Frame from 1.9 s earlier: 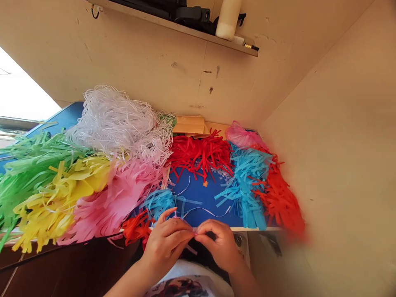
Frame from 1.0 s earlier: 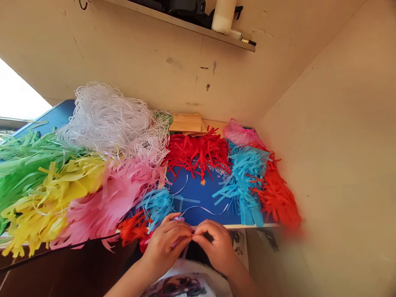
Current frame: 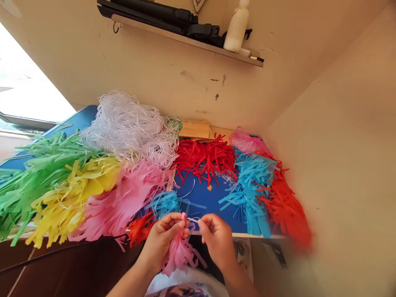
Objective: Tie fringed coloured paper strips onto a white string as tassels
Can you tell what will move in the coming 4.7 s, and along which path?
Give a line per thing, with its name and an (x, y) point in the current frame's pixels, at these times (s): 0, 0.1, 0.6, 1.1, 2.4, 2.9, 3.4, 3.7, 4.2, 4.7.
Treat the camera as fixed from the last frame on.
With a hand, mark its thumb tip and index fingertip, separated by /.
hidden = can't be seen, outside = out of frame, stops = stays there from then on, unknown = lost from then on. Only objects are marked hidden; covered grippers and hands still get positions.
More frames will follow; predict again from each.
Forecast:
pink paper tassel: (180, 250) (179, 250) (180, 251) (182, 257) (150, 245) stops
yellow fringed paper tassel: hidden hidden hidden hidden hidden hidden (107, 156) (107, 155) (196, 155) (199, 194)
white string: (194, 220) (193, 217) (192, 222) (191, 220) (186, 223) stops
left hand: (187, 222)/(185, 217) (186, 222)/(184, 218) (186, 223)/(184, 220) (188, 230)/(187, 224) (89, 185)/(91, 191) (79, 169)/(86, 167) (91, 174)/(79, 158) (92, 164)/(104, 151) (146, 184)/(149, 167) (188, 195)/(197, 195)
right hand: (199, 220)/(200, 227) (199, 218)/(199, 226) (198, 222)/(196, 228) (191, 226)/(190, 219) (194, 210)/(192, 203) (119, 185)/(113, 177) (115, 155)/(117, 158) (127, 156)/(129, 161) (210, 167)/(206, 168) (209, 204)/(205, 203)

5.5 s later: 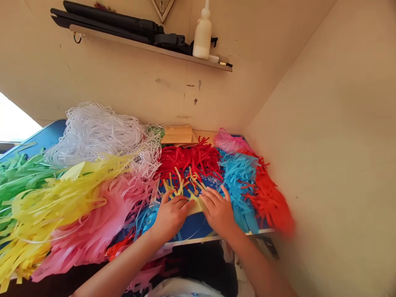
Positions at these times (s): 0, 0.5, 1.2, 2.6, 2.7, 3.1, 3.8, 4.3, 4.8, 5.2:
yellow fringed paper tassel: (194, 205) (188, 209) (190, 209) (185, 208) (188, 207) (190, 205) (187, 204) (187, 203) stops
left hand: (186, 205)/(195, 202) (177, 228)/(187, 213) (188, 216)/(189, 219) (176, 205)/(174, 203) (178, 206)/(179, 204) (180, 215)/(182, 211) (179, 202)/(174, 209) (178, 201)/(176, 205) (182, 205)/(181, 208) (180, 203)/(180, 205)
right hand: (206, 208)/(199, 198) (197, 219)/(190, 217) (195, 218)/(191, 215) (195, 203)/(198, 203) (197, 203)/(198, 199) (197, 210)/(195, 210) (196, 199)/(197, 203) (195, 199)/(196, 198) (195, 202)/(195, 202) (192, 199)/(193, 199)

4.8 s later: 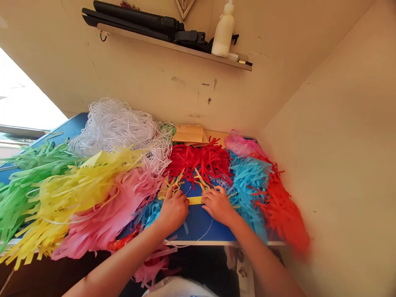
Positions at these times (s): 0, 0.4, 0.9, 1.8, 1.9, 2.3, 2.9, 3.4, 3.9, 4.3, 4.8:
yellow fringed paper tassel: (195, 200) (194, 199) (193, 202) (194, 200) (194, 200) (190, 201) (193, 202) (192, 199) (203, 240) (193, 255) (180, 246)
left hand: (189, 203)/(187, 206) (187, 201)/(186, 203) (184, 203)/(182, 205) (186, 203)/(190, 204) (187, 203)/(190, 204) (188, 201)/(187, 205) (184, 200)/(184, 202) (189, 198)/(190, 201) (191, 224)/(197, 222) (192, 235)/(197, 233) (183, 219)/(183, 218)
right hand: (202, 202)/(201, 201) (199, 198)/(199, 198) (202, 202)/(204, 203) (200, 201)/(199, 203) (201, 198)/(200, 202) (195, 201)/(194, 203) (200, 199)/(200, 201) (197, 198)/(197, 203) (196, 225)/(198, 233) (196, 224)/(196, 224) (217, 189)/(214, 189)

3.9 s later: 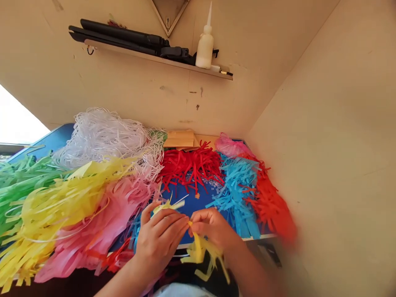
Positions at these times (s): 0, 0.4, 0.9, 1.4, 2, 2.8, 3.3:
yellow fringed paper tassel: (197, 239) (189, 256) (176, 250) (175, 244) (175, 244) (180, 246) (180, 248)
left hand: (185, 226)/(191, 224) (187, 237)/(192, 235) (177, 223)/(178, 223) (181, 227)/(182, 229) (182, 235)/(181, 232) (182, 236)/(187, 238) (186, 239)/(185, 243)
right hand: (190, 225)/(192, 234) (190, 225)/(191, 227) (210, 193)/(207, 193) (187, 225)/(187, 219) (189, 230)/(186, 226) (190, 234)/(189, 231) (196, 239)/(195, 241)

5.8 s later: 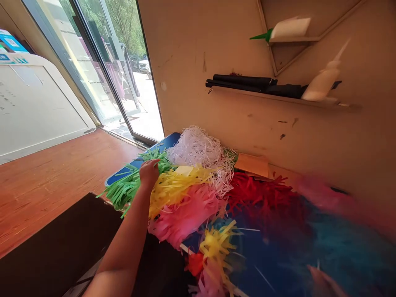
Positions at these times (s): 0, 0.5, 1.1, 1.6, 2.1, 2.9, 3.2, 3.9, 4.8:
green fringed paper tassel: (155, 160) (163, 163) (252, 249) outside (267, 292) (256, 296) outside outside (223, 224)
white string: (297, 268) (299, 265) (288, 276) outside outside (298, 296) (267, 273) (274, 272) (276, 278)
left hand: (163, 161)/(160, 158) (166, 169)/(168, 164) (269, 267)/(276, 256) (280, 269)/(273, 266) (268, 267)/(268, 263) (266, 267)/(260, 262) (268, 265)/(259, 264) (266, 282)/(262, 283) (232, 256)/(236, 240)

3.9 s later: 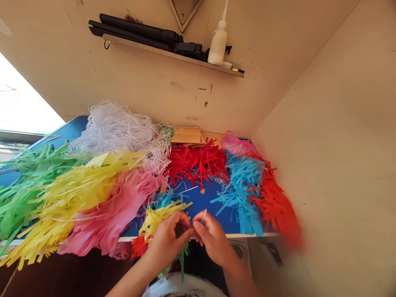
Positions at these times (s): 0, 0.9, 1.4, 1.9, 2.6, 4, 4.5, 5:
green fringed paper tassel: (178, 252) (142, 206) stops
left hand: (194, 227)/(191, 230) (176, 223)/(180, 209) (184, 222)/(184, 207) (185, 225)/(186, 210) (185, 228)/(185, 212) (185, 230)/(185, 213) stops
right hand: (194, 220)/(190, 225) (276, 182)/(269, 177) (270, 179)/(273, 178) (269, 171)/(271, 169) (269, 190)/(267, 191) (283, 193)/(282, 194) (279, 198)/(277, 210) (273, 194)/(270, 188)

